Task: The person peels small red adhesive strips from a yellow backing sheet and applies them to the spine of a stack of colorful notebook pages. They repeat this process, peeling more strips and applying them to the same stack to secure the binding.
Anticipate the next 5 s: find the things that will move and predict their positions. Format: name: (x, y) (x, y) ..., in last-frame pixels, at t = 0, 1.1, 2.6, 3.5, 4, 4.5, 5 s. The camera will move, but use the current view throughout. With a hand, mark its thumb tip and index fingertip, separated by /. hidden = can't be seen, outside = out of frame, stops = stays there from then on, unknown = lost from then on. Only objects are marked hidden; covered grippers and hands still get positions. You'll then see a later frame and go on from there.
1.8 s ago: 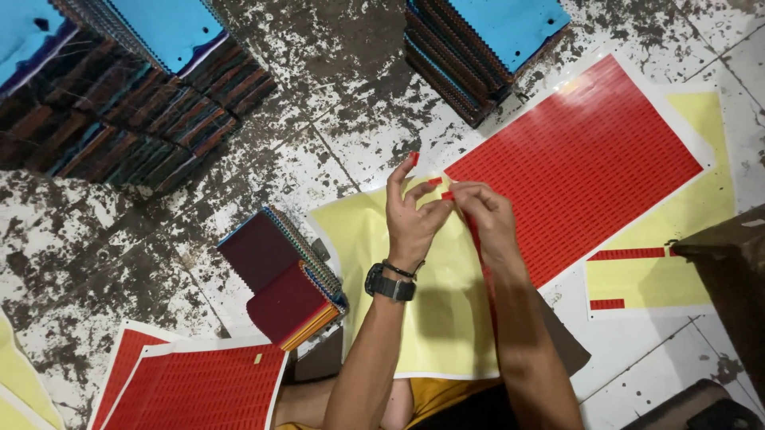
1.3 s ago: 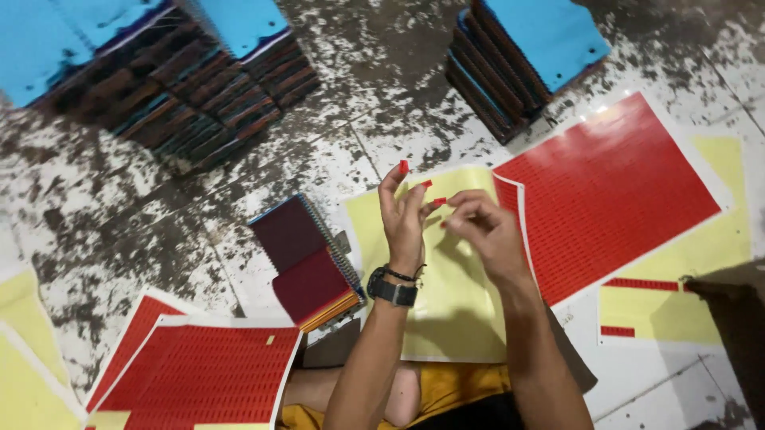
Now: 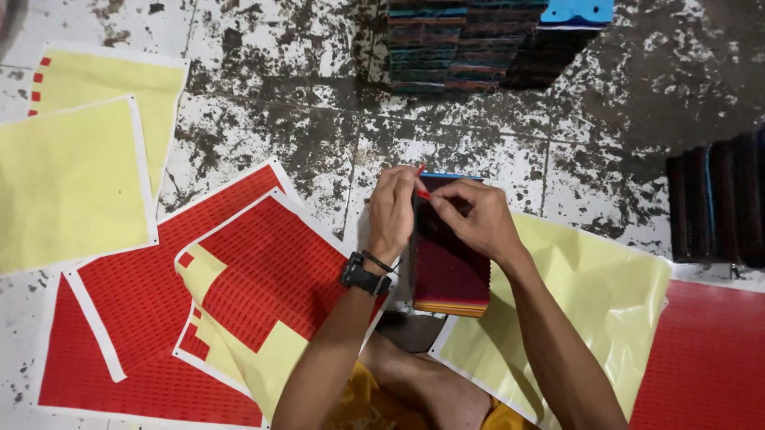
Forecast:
small red sticker: hidden hidden hidden (414, 182) (430, 191) (428, 187) (427, 184)
left hand: (407, 175)/(423, 191) (410, 197)/(424, 188) (398, 199)/(416, 180) (391, 198)/(404, 171) (406, 200)/(421, 173) (404, 193)/(423, 186) (398, 195)/(417, 177)
right hand: (434, 201)/(433, 197) (433, 188)/(433, 188) (438, 190)/(438, 190) (446, 184)/(452, 192) (439, 199)/(435, 196) (437, 193)/(435, 191) (445, 184)/(445, 185)

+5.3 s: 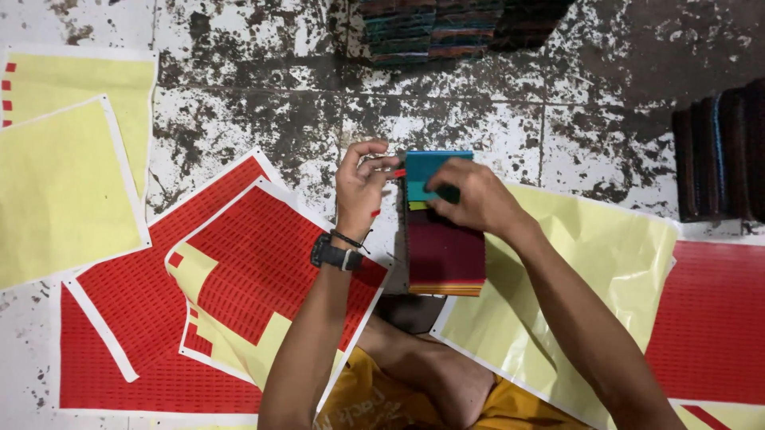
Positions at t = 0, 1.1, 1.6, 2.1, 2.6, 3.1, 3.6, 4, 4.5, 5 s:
small red sticker: (399, 173) (418, 164) hidden hidden hidden hidden hidden hidden hidden hidden
small red sticker: (375, 213) hidden (377, 202) (414, 196) (422, 170) hidden hidden hidden hidden hidden
left hand: (379, 176)/(384, 152) (399, 178)/(414, 169) (382, 166)/(392, 147) (418, 139)/(431, 144) (388, 149)/(394, 143) (403, 172)/(415, 170) (399, 175)/(409, 168) (413, 168)/(417, 177) (405, 164)/(417, 171) (407, 161)/(421, 173)
right hand: (432, 203)/(431, 190) (428, 178)/(442, 170) (442, 185)/(443, 189) (424, 196)/(418, 196) (435, 175)/(432, 177) (424, 169)/(425, 170) (441, 162)/(448, 166) (447, 216)/(448, 208) (445, 206)/(437, 173) (444, 215)/(444, 215)

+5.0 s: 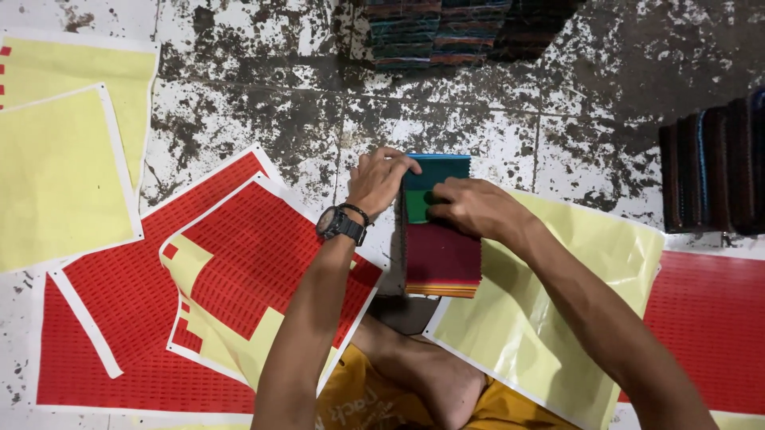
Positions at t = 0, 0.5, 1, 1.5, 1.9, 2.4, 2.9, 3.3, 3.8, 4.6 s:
partly peeled red sticker sheet: (264, 289) (264, 289) (264, 289) (264, 289) (264, 289) (277, 306) (279, 310) (272, 313) (263, 316) (255, 320)
small red sticker: hidden hidden hidden hidden hidden hidden hidden hidden (274, 327) (230, 340)
left hand: (405, 160)/(418, 172) (420, 184)/(415, 177) (424, 197)/(419, 174) (419, 191)/(416, 163) (235, 338)/(240, 320) (279, 371)/(228, 359) (283, 369)/(253, 352) (295, 358)/(260, 344) (267, 353)/(248, 342) (255, 354)/(221, 346)
right hand: (439, 214)/(439, 215) (443, 226)/(449, 233) (421, 229)/(429, 232) (434, 213)/(436, 205) (327, 334)/(311, 323) (299, 343)/(297, 306) (297, 327)/(291, 305) (273, 332)/(280, 315) (286, 337)/(279, 324) (271, 348)/(262, 335)

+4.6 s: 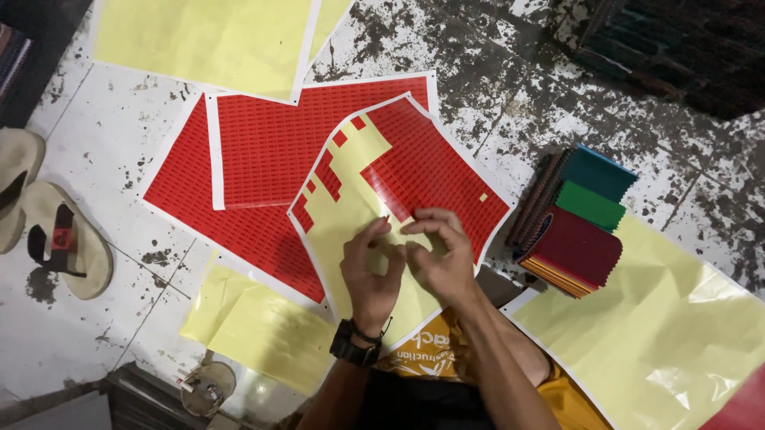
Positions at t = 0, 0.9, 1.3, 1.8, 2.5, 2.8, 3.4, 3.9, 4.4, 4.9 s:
partly peeled red sticker sheet: (397, 217) (390, 231) stops
small red sticker: (387, 220) (379, 223) (364, 223) (364, 212) (334, 207) (333, 210) (336, 212) (335, 213) (334, 215) (339, 211)
small red sticker: hidden (405, 245) (386, 238) (388, 225) (365, 219) stops
left hand: (399, 243)/(382, 220) (407, 250)/(366, 218) (390, 246)/(355, 223) (401, 243)/(356, 210) (334, 231)/(330, 209) (314, 236)/(325, 211) (326, 241)/(330, 212) (326, 245)/(328, 213) (347, 258)/(325, 218) (357, 255)/(334, 214)
right hand: (403, 247)/(406, 232) (406, 258)/(409, 242) (395, 232)/(410, 220) (418, 256)/(404, 235) (382, 256)/(385, 248) (406, 235)/(400, 227) (490, 216)/(491, 208) (482, 213)/(476, 214) (426, 242)/(435, 231) (483, 173)/(481, 161)

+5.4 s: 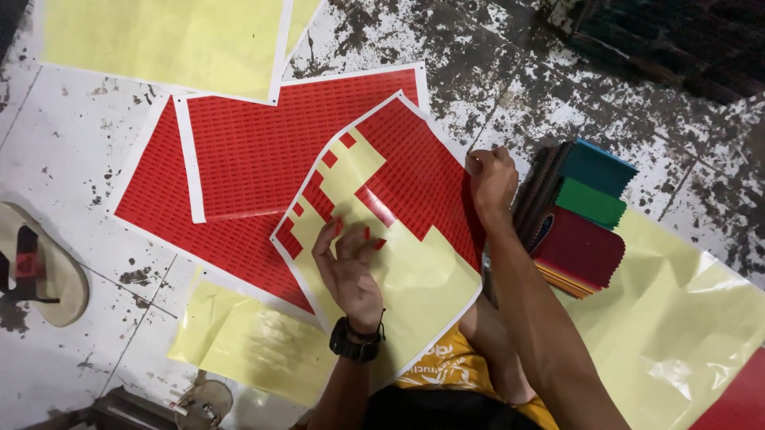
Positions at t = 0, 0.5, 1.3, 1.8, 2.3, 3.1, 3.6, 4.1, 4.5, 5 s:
small red sticker: (337, 225) (337, 224) (337, 223) (366, 225) (393, 229) (384, 223) (370, 221) (331, 229) (332, 227) (337, 228)
small red sticker: (367, 233) (365, 232) (364, 230) hidden hidden (404, 229) (396, 223) (359, 231) (363, 228) (367, 229)
small red sticker: (380, 244) (378, 243) (377, 241) (387, 246) (398, 248) (415, 251) (407, 238) (369, 241) (374, 239) (378, 241)
small red sticker: hidden hidden hidden hidden hidden (420, 246) (394, 275) (366, 307) (381, 280) (381, 280)
left hand: (363, 268)/(336, 226) (357, 265)/(333, 226) (362, 261)/(337, 223) (389, 255)/(372, 235) (417, 262)/(413, 245) (409, 266)/(391, 236) (358, 248)/(362, 220) (309, 280)/(319, 232) (309, 269)/(322, 233) (315, 269)/(329, 232)
right hand: (469, 160)/(470, 158) (463, 161)/(470, 161) (483, 146)/(482, 148) (472, 201)/(464, 199) (439, 241)/(435, 234) (435, 252)/(445, 222) (388, 306)/(400, 267) (393, 234)/(407, 215) (381, 231)/(395, 222) (384, 227)/(395, 217)

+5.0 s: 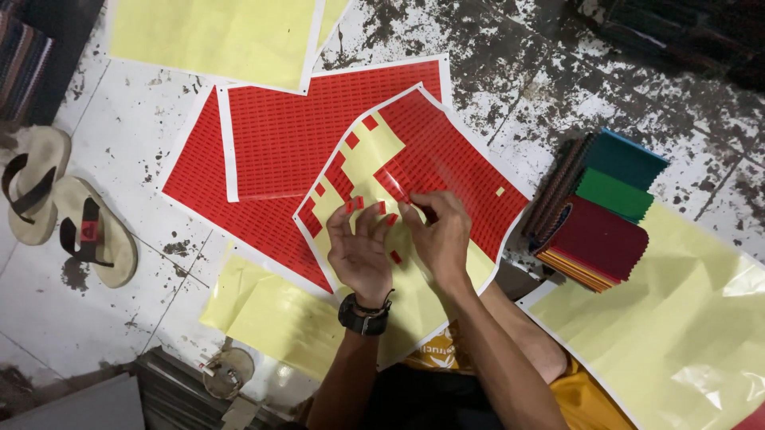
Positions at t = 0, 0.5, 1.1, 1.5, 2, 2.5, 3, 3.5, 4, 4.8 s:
small red sticker: (354, 204) (354, 204) (350, 201) (356, 196) (327, 208) (363, 202) (468, 202) (590, 202) (647, 194) (631, 170)
small red sticker: (382, 207) (381, 208) (378, 205) (385, 203) (353, 210) (387, 208) hidden hidden hidden hidden
small red sticker: (392, 219) (391, 219) (389, 216) (395, 214) (364, 220) (394, 219) (486, 227) (592, 236) hidden hidden
small red sticker: (405, 199) (408, 197) (386, 230) (371, 253) (351, 284) (377, 286) (468, 284) (521, 258) (577, 232) (597, 196)
left hand: (331, 240)/(347, 208) (333, 240)/(348, 207) (325, 233)/(344, 206) (325, 231)/(347, 195) (303, 241)/(318, 209) (346, 232)/(355, 201) (471, 219)/(479, 191) (570, 221)/(575, 195) (614, 178)/(637, 190) (623, 143)/(629, 169)
right hand: (400, 207)/(411, 198) (398, 208)/(415, 196) (403, 217)/(413, 215) (371, 286)/(376, 274) (392, 263)/(389, 255) (440, 242)/(436, 235) (512, 266)/(510, 259) (541, 282)/(570, 253) (646, 232)/(649, 228) (640, 186)/(635, 182)

